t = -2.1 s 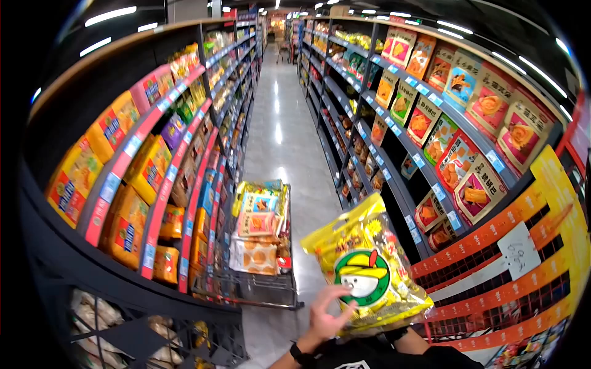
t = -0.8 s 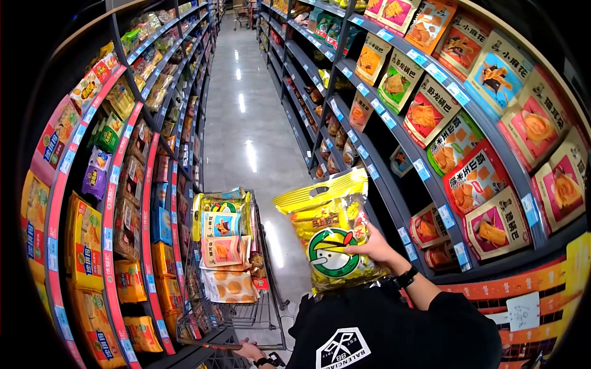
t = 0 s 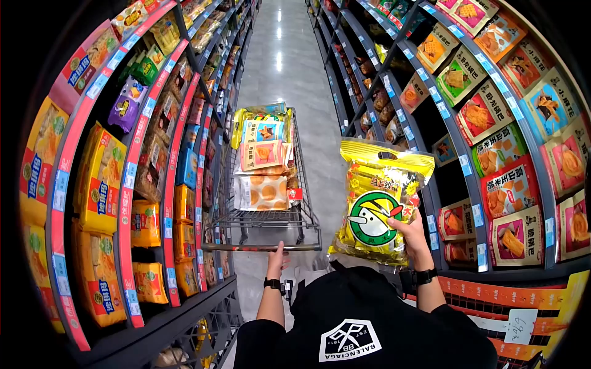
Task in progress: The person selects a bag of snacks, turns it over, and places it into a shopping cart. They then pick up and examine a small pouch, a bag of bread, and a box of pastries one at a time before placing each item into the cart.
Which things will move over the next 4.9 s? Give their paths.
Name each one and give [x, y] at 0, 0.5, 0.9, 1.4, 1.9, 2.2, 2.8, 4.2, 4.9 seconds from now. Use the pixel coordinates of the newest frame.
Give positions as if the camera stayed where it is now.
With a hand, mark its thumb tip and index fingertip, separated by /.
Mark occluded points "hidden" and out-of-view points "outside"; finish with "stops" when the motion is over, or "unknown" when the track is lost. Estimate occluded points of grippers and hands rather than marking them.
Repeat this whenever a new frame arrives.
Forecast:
large yellow snack bag with green logo: [380, 205] [372, 169] [323, 135] [327, 104] [349, 74] [339, 62] [316, 64] [376, 41] [376, 41]
wire shopping cart: [265, 184] [276, 142] [276, 102] [276, 102] [276, 102] [276, 102] [276, 102] [278, 78] [279, 76]
left hand: [281, 240]/[279, 246] [282, 188]/[277, 189] [306, 123]/[305, 117] [299, 66]/[302, 64] [342, 54]/[351, 47] [330, 36]/[323, 35] [297, 43]/[296, 45] [272, 81]/[263, 83] [261, 85]/[260, 83]
right hand: [390, 217]/[400, 198] [386, 160]/[395, 150] [340, 115]/[349, 102] [336, 74]/[345, 78] [344, 62]/[335, 64] [347, 44]/[352, 43] [325, 45]/[327, 49] [328, 54]/[328, 55] [299, 83]/[304, 85]

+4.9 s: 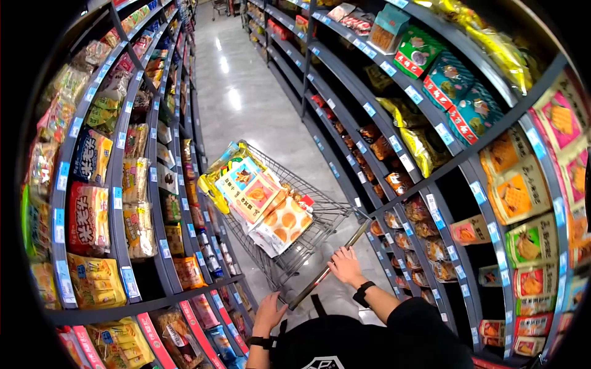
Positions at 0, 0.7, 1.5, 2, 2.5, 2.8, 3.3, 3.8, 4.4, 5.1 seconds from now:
wire shopping cart: [275, 217] [284, 238] [308, 256] [336, 272] [355, 287] [368, 300] [381, 317] outside stops
pink and cream snack pouch: [258, 196] [258, 196] [258, 196] [258, 196] [258, 196] [258, 196] [258, 196] [394, 332] [434, 368] outside
left hand: [287, 303]/[278, 290] [294, 338]/[282, 317] [315, 361]/[314, 335] [306, 346]/[305, 329] [290, 347]/[287, 330] [286, 343]/[285, 327] [296, 339]/[297, 325] [301, 338]/[298, 328] [364, 339]/[368, 327] outside/[422, 367]
right hand: [327, 263]/[333, 257] [319, 308]/[331, 295] [319, 338]/[327, 327] [345, 353]/[355, 344] [365, 367]/[387, 362] outside [377, 368]/[382, 367] [388, 342]/[379, 339] outside outside

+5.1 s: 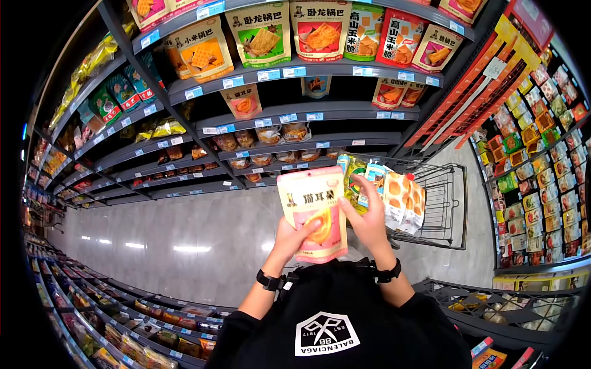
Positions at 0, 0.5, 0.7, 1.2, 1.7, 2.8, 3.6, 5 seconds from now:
pink and cream snack pouch: [314, 214] [311, 208] [295, 200] [266, 211] [291, 155] [284, 95] [227, 93] hidden
left hand: [320, 221]/[318, 209] [305, 215]/[274, 193] [324, 231]/[304, 198] [279, 210]/[292, 200] [318, 216]/[307, 186] [321, 163]/[303, 139] [231, 128]/[231, 122] [213, 112]/[212, 112]
right hand: [343, 198]/[351, 180] [324, 215]/[333, 193] [317, 219]/[324, 197] [326, 249]/[319, 235] [325, 206]/[329, 176] [300, 138]/[279, 145] [264, 122]/[267, 115] [282, 121]/[291, 117]

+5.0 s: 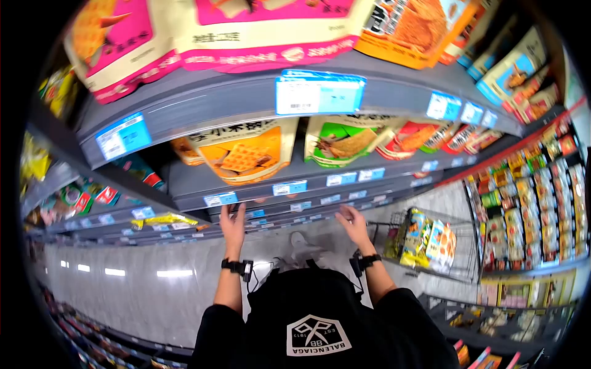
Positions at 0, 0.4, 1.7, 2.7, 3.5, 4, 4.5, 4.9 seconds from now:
wire shopping cart: [432, 244] [432, 244] [445, 246] stops
blue and cream snack pouch: [436, 240] [436, 240] [436, 240] [437, 240] [459, 270] [443, 328] [438, 328] [434, 313]
blue and cream snack pouch: hidden hidden [430, 226] [430, 223] [414, 289] [425, 330] [429, 335] [423, 320]
left hand: [242, 204]/[236, 200] [269, 267]/[266, 260] [419, 253]/[418, 246] [427, 230]/[425, 230] [406, 302]/[401, 301] [416, 334]/[414, 332] [431, 331]/[424, 323] [423, 316]/[417, 312]
right hand: [337, 216]/[342, 207] [358, 334]/[356, 335] [421, 297]/[418, 296] [436, 254]/[433, 255] [468, 262]/[468, 257] [452, 313]/[451, 306] [446, 313]/[446, 291] [442, 305]/[437, 293]

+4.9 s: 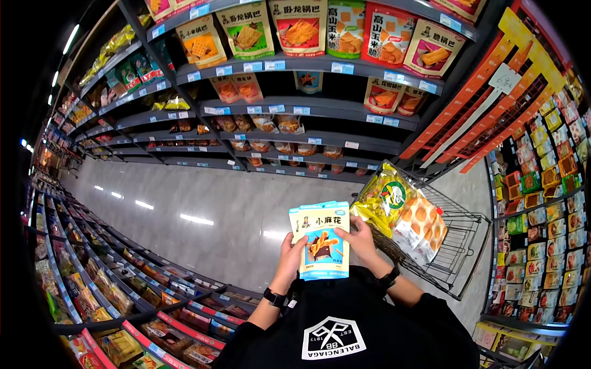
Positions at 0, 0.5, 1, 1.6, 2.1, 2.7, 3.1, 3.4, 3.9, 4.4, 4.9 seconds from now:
blue and cream snack pouch: [324, 242] [318, 225] [327, 199] [363, 147] [344, 145] [264, 147] [269, 140] [302, 105] hidden hidden hidden
blue and cream snack pouch: [296, 231] [283, 211] [304, 205] [291, 169] [281, 159] [248, 153] [252, 151] [255, 123] [270, 88] [286, 88] [301, 87]
left hand: [305, 235]/[304, 229] [285, 218]/[292, 216] [292, 192]/[298, 187] [307, 160]/[318, 164] [256, 171]/[265, 169] [244, 147]/[252, 147] [249, 141]/[250, 142] [246, 129]/[244, 134] [257, 91]/[258, 93] [266, 85]/[266, 83] [271, 80]/[273, 80]
right hand: [334, 231]/[339, 217] [332, 215]/[328, 212] [333, 184]/[323, 182] [346, 144]/[343, 159] [349, 137]/[334, 145] [272, 138]/[276, 136] [284, 131]/[286, 133] [318, 102]/[320, 105] [323, 91]/[321, 90] [332, 93]/[333, 94] [344, 147]/[346, 148]

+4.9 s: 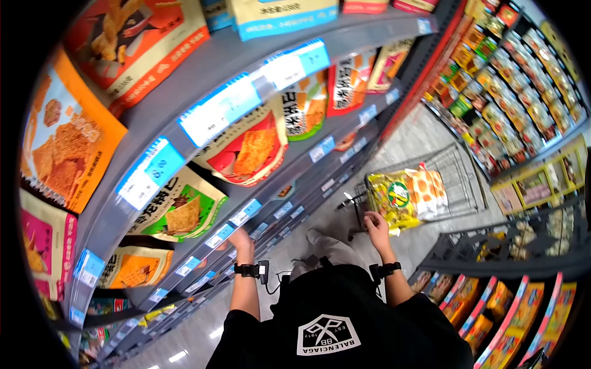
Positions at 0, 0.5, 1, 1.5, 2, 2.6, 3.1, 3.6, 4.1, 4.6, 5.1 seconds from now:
blue and cream snack pouch: [276, 199] [284, 183] stops
large yellow snack bag with green logo: [393, 198] [393, 198] [393, 198] [393, 198] [393, 198] [393, 203] [397, 201] [419, 215] [399, 350] outside outside
left hand: [227, 212]/[225, 208] [280, 255]/[276, 248] [374, 288]/[367, 275] [378, 286]/[369, 274] [363, 276]/[353, 265] [390, 300]/[378, 299] [407, 316]/[396, 317] [397, 334]/[384, 335] outside/[385, 359] outside outside
right hand: [365, 215]/[364, 212] [399, 252]/[399, 248] [425, 266]/[424, 262] [425, 252]/[424, 247] [413, 240]/[412, 233] [404, 234]/[399, 228] [406, 228]/[406, 221] [437, 224]/[443, 216] [438, 362]/[446, 359] outside outside

